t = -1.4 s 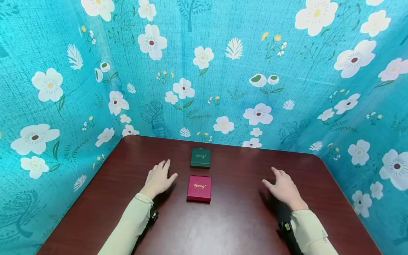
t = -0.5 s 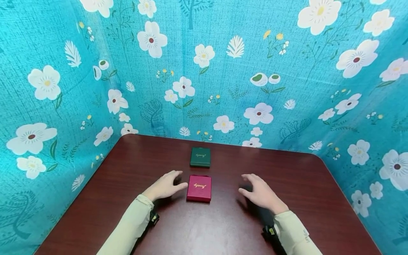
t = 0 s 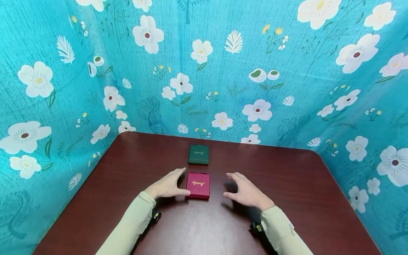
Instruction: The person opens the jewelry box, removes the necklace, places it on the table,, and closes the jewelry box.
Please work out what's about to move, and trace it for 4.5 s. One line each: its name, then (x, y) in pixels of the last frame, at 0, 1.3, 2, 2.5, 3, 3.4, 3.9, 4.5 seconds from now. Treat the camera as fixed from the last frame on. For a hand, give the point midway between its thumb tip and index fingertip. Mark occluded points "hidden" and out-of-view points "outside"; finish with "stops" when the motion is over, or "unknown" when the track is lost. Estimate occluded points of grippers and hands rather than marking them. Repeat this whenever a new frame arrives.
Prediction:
red jewelry box lid: (198, 184) (198, 184) (199, 184) (199, 185) (202, 184) (205, 183) (210, 181) (214, 181)
left hand: (191, 181) (196, 185) (195, 186) (196, 186) (200, 186) (202, 183) (205, 183) (208, 182)
right hand: (229, 185) (207, 186) (206, 188) (206, 189) (210, 188) (214, 186) (219, 185) (221, 185)

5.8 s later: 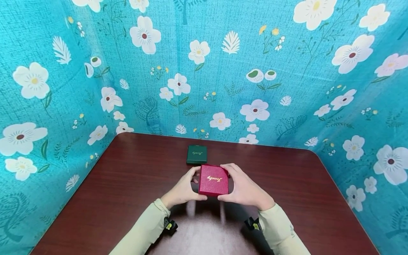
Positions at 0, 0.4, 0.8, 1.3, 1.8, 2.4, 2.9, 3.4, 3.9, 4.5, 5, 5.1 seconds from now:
red jewelry box lid: (214, 179) (214, 179) (214, 179) (216, 180) (221, 177) (230, 179) (236, 182) (242, 186) (247, 189) stops
left hand: (209, 182) (209, 182) (209, 183) (210, 184) (207, 182) (202, 181) (199, 184) stops
right hand: (223, 184) (222, 184) (222, 185) (223, 186) (228, 183) (240, 184) (248, 186) (253, 189) (255, 190) stops

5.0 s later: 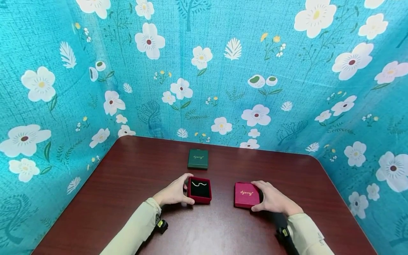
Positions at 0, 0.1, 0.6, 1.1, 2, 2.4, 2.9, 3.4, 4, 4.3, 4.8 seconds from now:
red jewelry box base: (200, 191) (200, 191) (200, 191) (193, 197) stops
right hand: (255, 197) (255, 197) (255, 197) (255, 198) (252, 198) (239, 188) (220, 188) (211, 188) stops

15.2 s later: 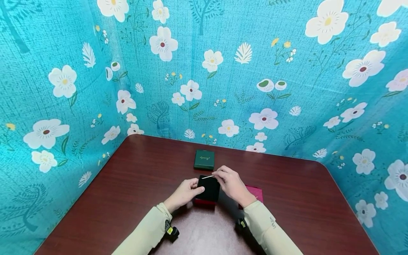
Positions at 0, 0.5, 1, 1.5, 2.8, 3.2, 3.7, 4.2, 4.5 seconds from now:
black foam insert: (208, 189) (208, 188) (210, 193) (210, 194) stops
thin chain necklace: (208, 177) (208, 176) (209, 178) (210, 177) (211, 177) (213, 177) (215, 177) stops
left hand: (202, 190) (202, 189) (203, 193) (204, 193) (210, 194) stops
right hand: (216, 177) (217, 177) (218, 175) (217, 174) (220, 170) (223, 170) (225, 170) (229, 169) (230, 169)

